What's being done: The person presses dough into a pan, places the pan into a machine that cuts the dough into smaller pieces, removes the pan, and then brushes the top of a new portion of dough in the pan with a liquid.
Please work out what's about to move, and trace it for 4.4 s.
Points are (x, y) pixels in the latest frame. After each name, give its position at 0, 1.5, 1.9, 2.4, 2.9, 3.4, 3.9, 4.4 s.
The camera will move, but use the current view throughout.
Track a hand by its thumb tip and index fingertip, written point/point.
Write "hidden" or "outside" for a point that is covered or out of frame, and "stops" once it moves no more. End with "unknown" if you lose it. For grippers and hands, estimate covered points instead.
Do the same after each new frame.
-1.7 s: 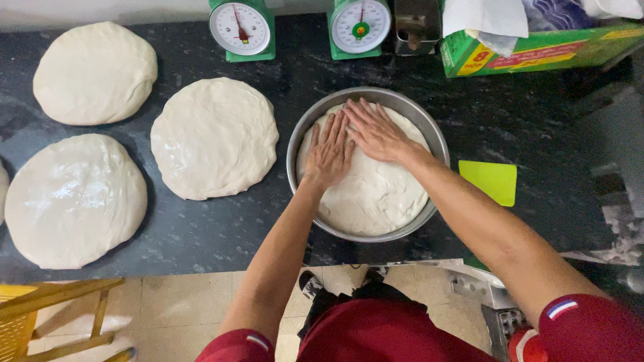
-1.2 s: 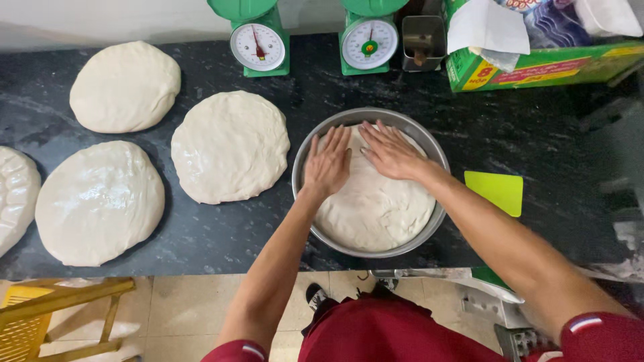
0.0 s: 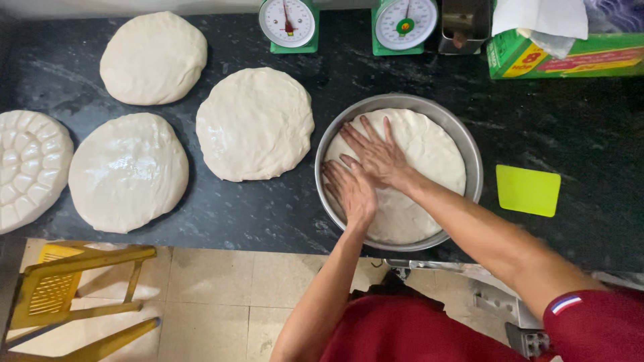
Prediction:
round metal pan: (399, 172) (399, 172) (399, 172) (399, 172) (399, 172) (397, 194) (471, 242) (511, 356)
round slab of dough: (396, 177) (394, 183) (387, 181) (384, 181) (393, 191) (392, 194) (459, 231) (491, 325)
left hand: (354, 164)/(330, 161) (395, 159)/(388, 128) (395, 147)/(395, 121) (389, 171)/(399, 145) (351, 132)/(342, 106) (328, 151)/(324, 153) (420, 294)/(402, 275) (423, 308)/(422, 299)
right hand: (346, 159)/(345, 128) (391, 164)/(396, 133) (398, 152)/(403, 122) (402, 164)/(415, 137) (378, 183)/(396, 156) (474, 201)/(500, 182) (457, 302)/(445, 289) outside

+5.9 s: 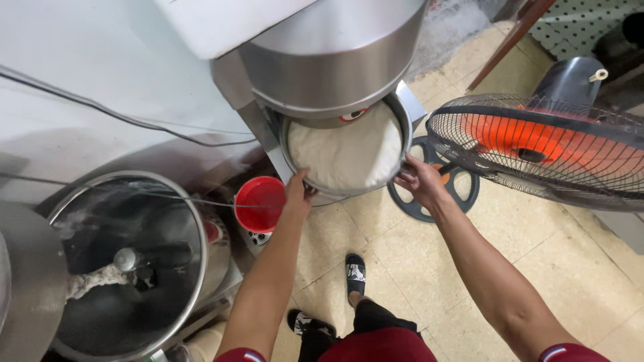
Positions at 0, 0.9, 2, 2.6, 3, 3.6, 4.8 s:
round metal pan: (346, 139) (327, 119) (327, 119) (327, 119) (327, 119) (327, 119) (330, 114)
left hand: (308, 167)/(307, 170) (299, 168)/(305, 163) (273, 194)/(289, 193) (280, 216)/(294, 214) (277, 224)/(290, 222) (277, 222)/(290, 219) (286, 197)/(279, 183)
right hand: (408, 157)/(399, 163) (369, 152)/(367, 153) (330, 149)/(325, 138) (352, 176)/(346, 160) (350, 175)/(345, 163) (351, 170)/(344, 158) (349, 129)/(341, 129)

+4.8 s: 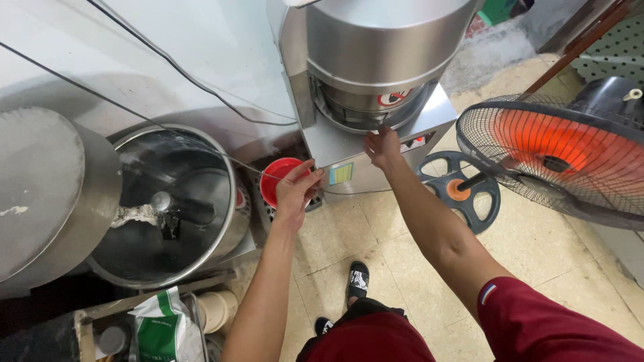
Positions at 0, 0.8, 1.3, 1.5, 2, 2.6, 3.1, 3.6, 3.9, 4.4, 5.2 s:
round metal pan: (368, 111) (378, 115) (385, 107) (380, 104) (375, 106) (380, 108) (377, 104) (383, 102) (379, 99) (384, 111) (393, 123)
round slab of dough: hidden hidden (382, 121) (379, 117) (368, 116) hidden hidden hidden (375, 111) (379, 130) (384, 131)
left hand: (318, 174)/(313, 161) (322, 170)/(316, 159) (338, 159)/(341, 159) (344, 161)/(347, 161) (331, 172)/(339, 169) (319, 172)/(328, 171) (300, 180)/(310, 177) (298, 180)/(309, 178) (300, 180)/(311, 178) (327, 177)/(335, 174) (345, 135)/(346, 135)
right hand: (384, 127)/(376, 127) (400, 121)/(375, 121) (413, 133)/(392, 140) (407, 133)/(394, 137) (407, 114)/(402, 114) (415, 111)/(418, 114) (431, 80)/(427, 84) (386, 104)/(414, 104) (400, 115)/(418, 103) (397, 148)/(410, 140) (416, 169)/(416, 162)

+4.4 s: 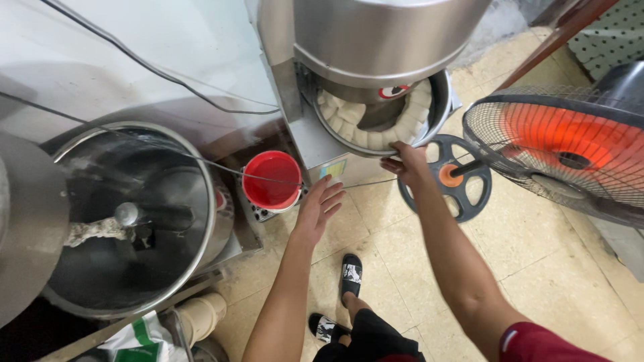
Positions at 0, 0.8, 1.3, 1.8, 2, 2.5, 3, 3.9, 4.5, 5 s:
round metal pan: (380, 106) (390, 120) (397, 118) (393, 154) (384, 183) (315, 290) outside hidden hidden hidden
round slab of dough: (374, 126) (380, 128) (389, 119) (383, 150) (374, 178) (294, 280) outside hidden hidden hidden
left hand: (323, 182)/(330, 177) (338, 133)/(339, 133) (339, 137)/(341, 139) (330, 174)/(331, 176) (324, 208)/(324, 204) (251, 358)/(249, 340) outside unknown
right hand: (395, 145)/(408, 135) (416, 167)/(415, 159) (421, 167)/(422, 159) (419, 210)/(438, 191) (415, 243)/(432, 219) (405, 340)/(400, 285) outside unknown

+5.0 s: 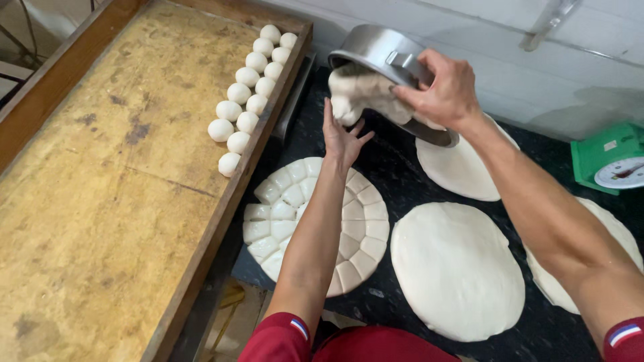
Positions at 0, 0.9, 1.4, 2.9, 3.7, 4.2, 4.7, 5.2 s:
round metal pan: (394, 82) (410, 67) (549, 118) hidden outside stops
round slab of dough: (368, 96) (361, 128) (359, 125) (329, 105) stops
round slab of dough: (458, 269) (458, 269) (458, 269) (458, 269) (447, 265) (457, 257) (461, 267) (479, 286)
left hand: (326, 105)/(342, 104) (329, 143)/(310, 131) (404, 151)/(384, 137) (555, 260)/(546, 251) (432, 211)/(424, 199) (432, 223)/(414, 201) (443, 245)/(426, 233) (447, 285)/(449, 251)
right hand: (395, 88)/(414, 69) (426, 50)/(452, 47) outside unknown

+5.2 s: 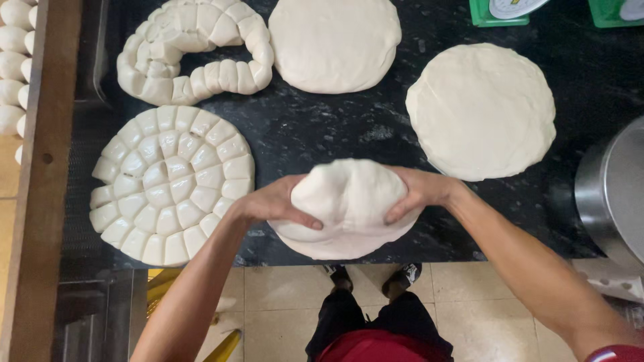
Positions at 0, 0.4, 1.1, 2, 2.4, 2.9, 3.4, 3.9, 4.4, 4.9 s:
round metal pan: (616, 196) (616, 196) (616, 196) (616, 196) (616, 196) (616, 196) (616, 196) (616, 196) (616, 196) (598, 208)
round slab of dough: (345, 208) (361, 221) outside outside outside outside outside outside outside outside
left hand: (316, 219)/(326, 177) (331, 226)/(333, 196) outside outside outside outside (635, 193)/(618, 159) (633, 194)/(613, 161) outside outside
right hand: (385, 212)/(353, 172) (385, 230)/(366, 166) outside outside outside outside (643, 169)/(639, 140) outside outside outside

